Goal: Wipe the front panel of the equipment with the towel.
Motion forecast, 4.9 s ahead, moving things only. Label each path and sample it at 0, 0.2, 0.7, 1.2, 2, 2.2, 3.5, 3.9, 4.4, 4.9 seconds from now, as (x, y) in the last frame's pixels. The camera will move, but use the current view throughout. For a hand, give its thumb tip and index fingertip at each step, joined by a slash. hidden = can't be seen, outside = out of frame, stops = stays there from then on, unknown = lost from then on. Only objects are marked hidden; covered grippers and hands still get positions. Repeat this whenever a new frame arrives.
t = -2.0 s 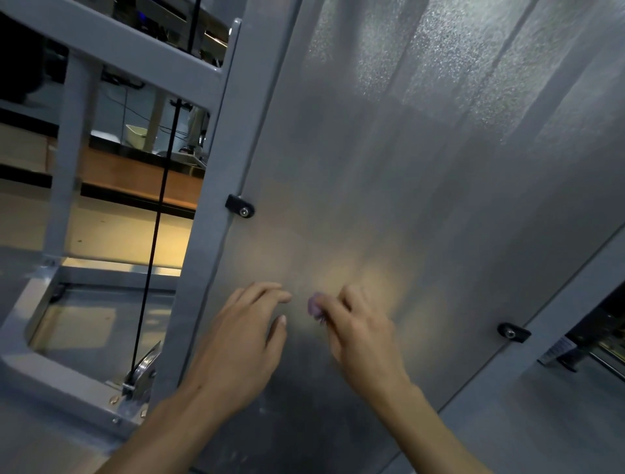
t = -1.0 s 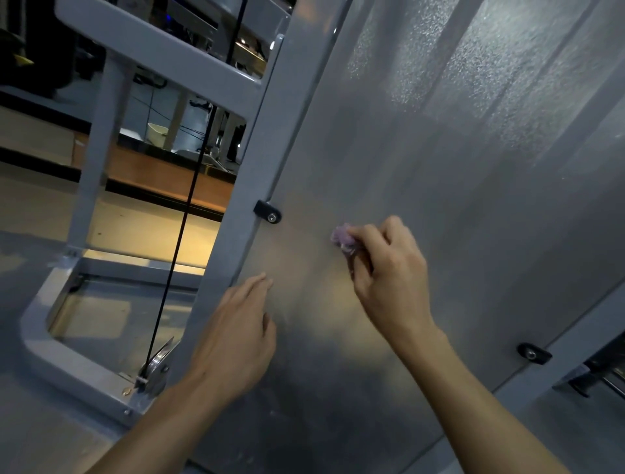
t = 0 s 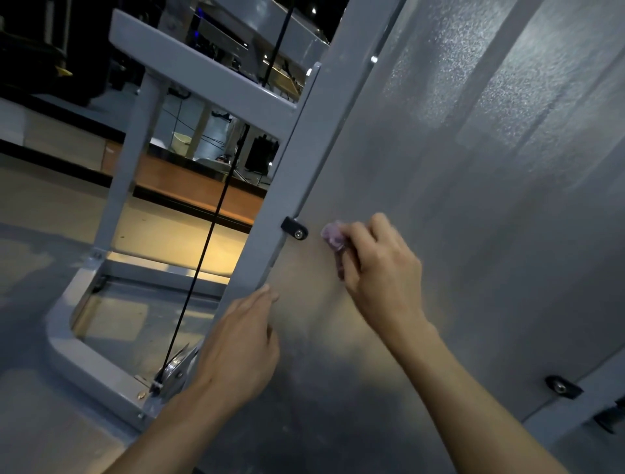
small purple towel: (334, 237) (290, 291) (285, 277) (286, 249) (281, 244) (259, 319) (269, 372) (327, 407) (313, 387) (295, 300)
left hand: (268, 318)/(275, 277) (262, 316)/(269, 275) (262, 315)/(271, 273) (262, 309)/(272, 269) (239, 319)/(257, 285) (229, 321)/(250, 294) (240, 319)/(250, 309) (329, 441)/(314, 422) (311, 418)/(296, 402) (276, 303)/(292, 294)
right hand: (341, 241)/(345, 240) (298, 291)/(300, 293) (290, 282)/(293, 279) (298, 255)/(302, 255) (292, 245)/(300, 249) (277, 323)/(270, 321) (272, 363)/(285, 357) (319, 401)/(328, 411) (316, 391)/(318, 412) (384, 390)/(384, 403)

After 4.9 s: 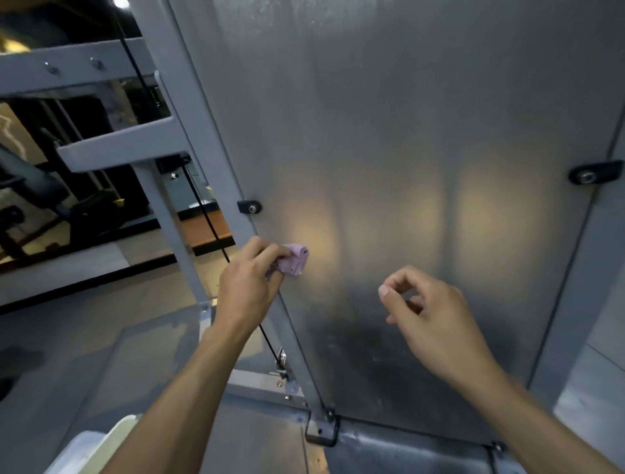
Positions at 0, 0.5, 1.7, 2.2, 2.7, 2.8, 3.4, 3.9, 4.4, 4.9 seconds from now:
small purple towel: (291, 259) (282, 280) (294, 267) (308, 282) (307, 263) (309, 256) (330, 279) (341, 326) (342, 309) (363, 293)
left hand: (278, 270)/(283, 256) (275, 285)/(279, 274) (288, 272)/(288, 268) (301, 286)/(302, 280) (300, 264)/(306, 255) (302, 258)/(308, 246) (323, 279)/(333, 273) (337, 331)/(341, 325) (341, 316)/(343, 315) (362, 297)/(365, 293)
right hand: (384, 288)/(390, 298) (393, 296)/(388, 288) (367, 306)/(362, 293) (380, 300)/(374, 285) (388, 305)/(384, 280) (390, 304)/(384, 279) (396, 303)/(391, 281) (409, 305)/(402, 287) (412, 306)/(405, 290) (424, 304)/(416, 292)

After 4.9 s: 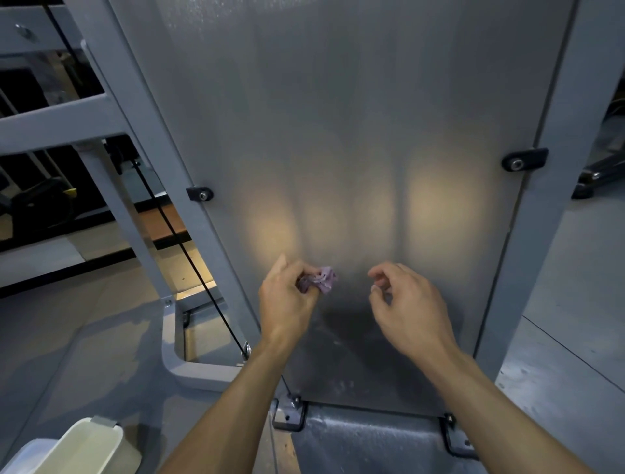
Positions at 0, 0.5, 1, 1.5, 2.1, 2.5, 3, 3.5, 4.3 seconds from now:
small purple towel: (320, 280) (339, 254) (360, 246) (396, 255) (424, 255) (429, 314) (448, 327) (476, 318) (505, 279)
left hand: (319, 284)/(321, 280) (337, 255)/(339, 247) (355, 251)/(359, 239) (381, 260)/(394, 252) (403, 259)/(417, 251) (413, 318)/(424, 315) (435, 329)/(442, 329) (456, 331)/(470, 319) (478, 286)/(496, 276)
right hand: (376, 288)/(369, 277) (405, 303)/(398, 297) (418, 302)/(411, 299) (431, 314)/(429, 316) (445, 330)/(439, 324) (458, 353)/(452, 352) (471, 356)/(467, 354) (470, 355)/(465, 354) (472, 376)/(470, 382)

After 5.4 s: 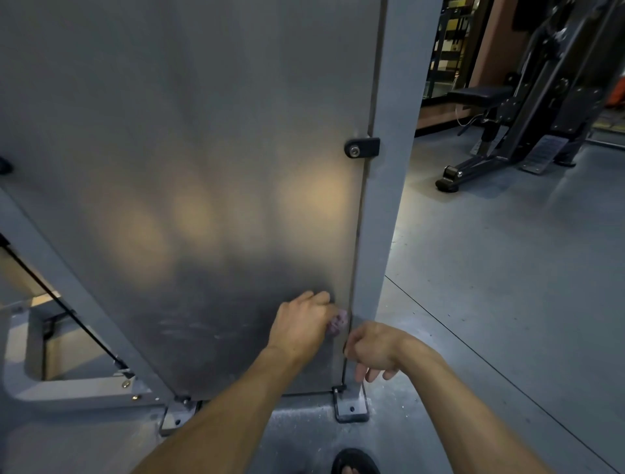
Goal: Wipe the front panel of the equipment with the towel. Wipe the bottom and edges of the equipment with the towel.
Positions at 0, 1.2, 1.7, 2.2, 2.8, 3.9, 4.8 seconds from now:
small purple towel: (338, 323) (271, 344) (338, 271) (321, 266) (323, 330) (330, 283) (335, 335)
left hand: (331, 319)/(333, 314) (263, 358)/(270, 338) (253, 354)/(267, 343) (260, 365)/(270, 361) (256, 371)/(265, 368) (254, 371)/(262, 371) (239, 372)/(244, 373)
right hand: (353, 351)/(347, 356) (262, 340)/(253, 341) (336, 279)/(338, 268) (319, 273)/(327, 277) (310, 329)/(318, 336) (322, 286)/(327, 285) (329, 336)/(331, 337)

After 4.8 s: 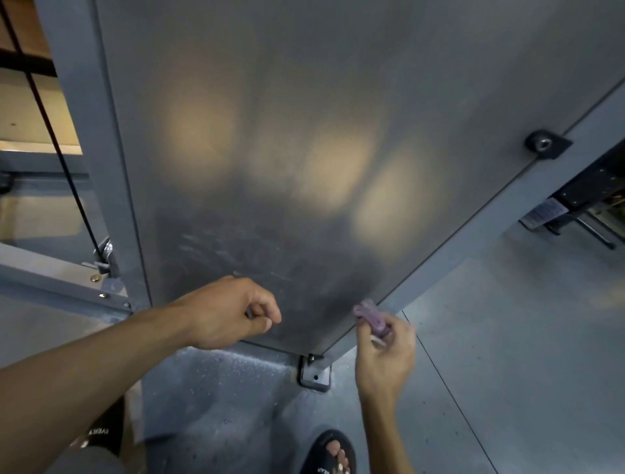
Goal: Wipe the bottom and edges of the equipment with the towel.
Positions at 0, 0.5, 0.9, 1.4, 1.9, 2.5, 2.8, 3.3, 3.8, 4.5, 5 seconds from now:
small purple towel: (371, 318) (353, 303) (314, 360) (353, 312) (356, 278) (330, 264) (390, 286) (299, 253) (355, 273) (326, 263) (252, 238)
left hand: (273, 322)/(281, 325) (262, 320)/(270, 321) (263, 318)/(270, 321) (256, 317)/(265, 318) (257, 316)/(265, 316) (252, 322)/(259, 324) (258, 320)/(265, 323) (243, 324)/(250, 326) (243, 321)/(252, 322) (232, 319)/(242, 320) (217, 319)/(224, 321)
right hand: (363, 316)/(369, 319) (343, 305)/(349, 308) (309, 367)/(314, 365) (361, 296)/(369, 314) (347, 267)/(356, 275) (318, 263)/(323, 270) (375, 286)/(380, 296) (287, 253)/(294, 259) (345, 275)/(349, 282) (318, 263)/(321, 274) (255, 240)/(256, 242)

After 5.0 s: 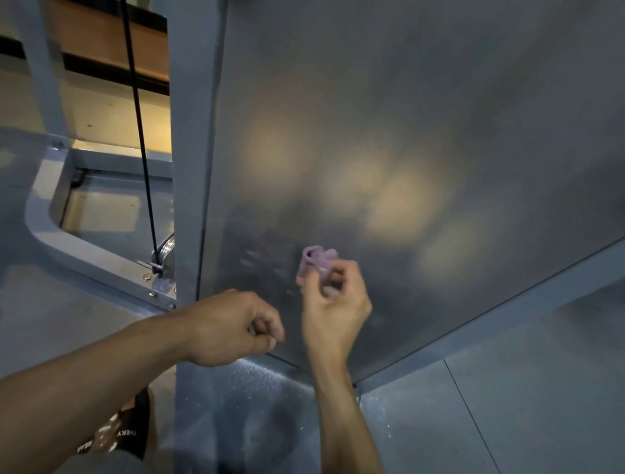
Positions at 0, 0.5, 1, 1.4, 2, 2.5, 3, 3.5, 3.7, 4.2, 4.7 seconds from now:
small purple towel: (316, 264) (323, 252) (348, 301) (439, 298) (366, 254) (314, 243) (314, 268) (208, 213) (268, 241) (203, 216) (232, 213)
left hand: (276, 343)/(283, 346) (272, 343)/(281, 345) (281, 347)/(290, 351) (285, 346)/(294, 346) (281, 343)/(290, 343) (256, 339)/(265, 337) (235, 337)/(247, 335) (192, 326)/(207, 325) (202, 329)/(215, 328) (185, 331)/(203, 328) (192, 335)/(208, 331)
right hand: (319, 266)/(321, 269) (330, 250)/(337, 258) (365, 295)/(366, 303) (437, 292)/(443, 301) (363, 262)/(370, 262) (302, 243)/(311, 251) (306, 273)/(311, 276) (204, 220)/(206, 223) (263, 246)/(264, 253) (196, 220)/(199, 226) (225, 221)/(232, 215)

